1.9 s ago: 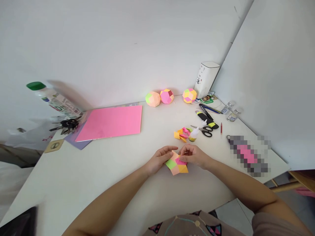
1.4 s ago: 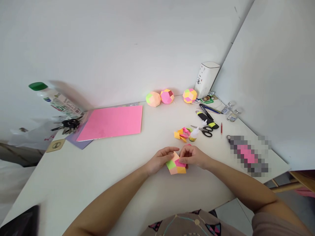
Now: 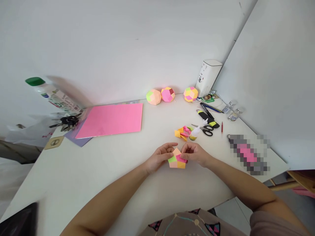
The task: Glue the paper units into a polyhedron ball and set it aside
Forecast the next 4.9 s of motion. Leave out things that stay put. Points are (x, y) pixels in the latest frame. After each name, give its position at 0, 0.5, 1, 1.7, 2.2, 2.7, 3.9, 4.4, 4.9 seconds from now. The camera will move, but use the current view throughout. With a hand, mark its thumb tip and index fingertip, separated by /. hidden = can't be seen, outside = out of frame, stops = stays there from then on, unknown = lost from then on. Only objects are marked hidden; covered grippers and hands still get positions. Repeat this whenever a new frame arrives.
partly assembled multicolored paper ball: (177, 159) (179, 158) (179, 154) (179, 163) (179, 165) (179, 164) (177, 167) stops
left hand: (174, 153)/(178, 145) (175, 155)/(179, 145) (178, 156)/(171, 137) (176, 153)/(175, 153) (177, 154)/(175, 157) (175, 151)/(173, 155) (178, 154)/(176, 161) stops
right hand: (180, 157)/(184, 155) (181, 156)/(185, 154) (181, 150)/(186, 151) (180, 160)/(182, 158) (181, 162)/(182, 160) (181, 156)/(183, 154) (180, 160)/(182, 157) stops

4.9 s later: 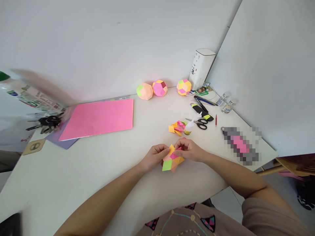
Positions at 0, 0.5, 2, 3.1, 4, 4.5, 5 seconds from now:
partly assembled multicolored paper ball: (171, 161) (171, 160) (169, 156) stops
left hand: (172, 148)/(169, 155) (170, 147)/(168, 154) (169, 145)/(170, 153) (168, 145)/(167, 156) (167, 145)/(168, 156) (165, 143)/(165, 154) (169, 147)/(172, 151)
right hand: (173, 155)/(177, 152) (174, 151)/(180, 151) (174, 150)/(174, 150) stops

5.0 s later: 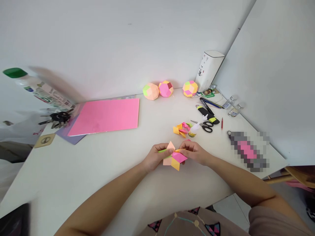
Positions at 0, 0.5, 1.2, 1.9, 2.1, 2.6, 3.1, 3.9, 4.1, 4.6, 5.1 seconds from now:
partly assembled multicolored paper ball: (173, 157) (173, 160) (171, 154) (174, 155) (175, 155) (175, 155) (174, 156) (174, 156) (174, 156) (176, 159) (177, 164)
left hand: (174, 149)/(177, 153) (176, 152)/(171, 157) (172, 146)/(171, 150) (173, 148)/(173, 153) (173, 147)/(173, 152) (173, 147)/(174, 153) (173, 146)/(174, 155) stops
right hand: (179, 151)/(181, 153) (177, 155)/(179, 157) (185, 147)/(188, 149) (179, 154)/(183, 158) (180, 153)/(184, 158) (180, 154)/(183, 158) (180, 155)/(182, 161) (179, 156)/(177, 161) (179, 156)/(177, 160) (178, 157)/(177, 158) (178, 164)/(179, 165)

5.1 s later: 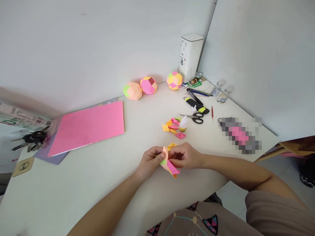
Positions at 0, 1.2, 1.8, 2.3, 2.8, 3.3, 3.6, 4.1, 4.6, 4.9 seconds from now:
partly assembled multicolored paper ball: (169, 163) (169, 162) (170, 162) (165, 154) stops
left hand: (165, 153)/(165, 155) (166, 151)/(165, 156) (166, 151)/(163, 156) (159, 144)/(160, 151) (162, 146)/(165, 154) (161, 145)/(161, 155) (164, 147)/(162, 157) (166, 149)/(164, 157) (168, 157)/(171, 154) (168, 160)/(171, 159)
right hand: (170, 163)/(172, 164) (168, 157)/(175, 160) (167, 157)/(173, 160) (169, 150)/(171, 153) (170, 152)/(171, 155) (170, 155)/(171, 153) (169, 155)/(175, 156) stops

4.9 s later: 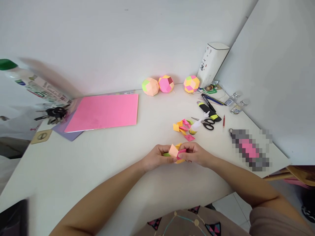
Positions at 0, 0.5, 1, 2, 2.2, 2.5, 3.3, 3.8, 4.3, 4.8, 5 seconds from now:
partly assembled multicolored paper ball: (175, 153) (175, 154) (173, 155) (172, 159) (172, 158) (172, 155) (171, 153) (170, 140) (170, 140) (171, 146) (171, 146)
orange folded paper unit: (178, 146) (179, 145) (180, 146) (185, 144) (184, 145) (183, 144) (180, 152) (179, 148) (178, 153) (179, 157) (179, 156)
left hand: (177, 159)/(179, 159) (173, 151)/(177, 153) (174, 159)/(174, 159) (169, 163)/(168, 163) (169, 163)/(169, 162) (168, 160)/(169, 158) (169, 150)/(173, 141) (172, 146)/(175, 147) (170, 145)/(173, 149) (170, 150)/(175, 151) (169, 148)/(174, 152)
right hand: (178, 155)/(182, 157) (179, 151)/(182, 154) (179, 158)/(182, 162) (185, 146)/(184, 147) (186, 147)/(183, 148) (188, 148)/(184, 149) (183, 155)/(181, 156) (181, 152)/(177, 152) (181, 156)/(177, 157) (184, 157)/(183, 163) (183, 156)/(183, 162)

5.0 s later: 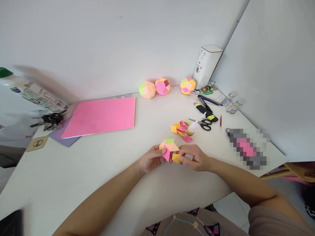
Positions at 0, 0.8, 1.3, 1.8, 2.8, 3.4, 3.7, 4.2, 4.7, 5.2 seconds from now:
partly assembled multicolored paper ball: (168, 147) (166, 144) (166, 142) (164, 139) (162, 138) (164, 139) stops
orange folded paper unit: (176, 158) (174, 149) (177, 146) (173, 138) (172, 138) (176, 138) stops
small glue bottle with yellow label: (192, 127) (192, 127) (191, 129) (188, 136) (189, 145) (190, 145) stops
left hand: (167, 150)/(171, 153) (166, 144)/(172, 145) (165, 141)/(174, 141) (162, 138)/(170, 136) (162, 137)/(169, 136) (164, 140)/(170, 138) stops
right hand: (180, 158)/(181, 163) (182, 151)/(180, 154) (188, 134)/(189, 125) (186, 142)/(188, 131) (184, 148)/(189, 142) (185, 148)/(190, 142) stops

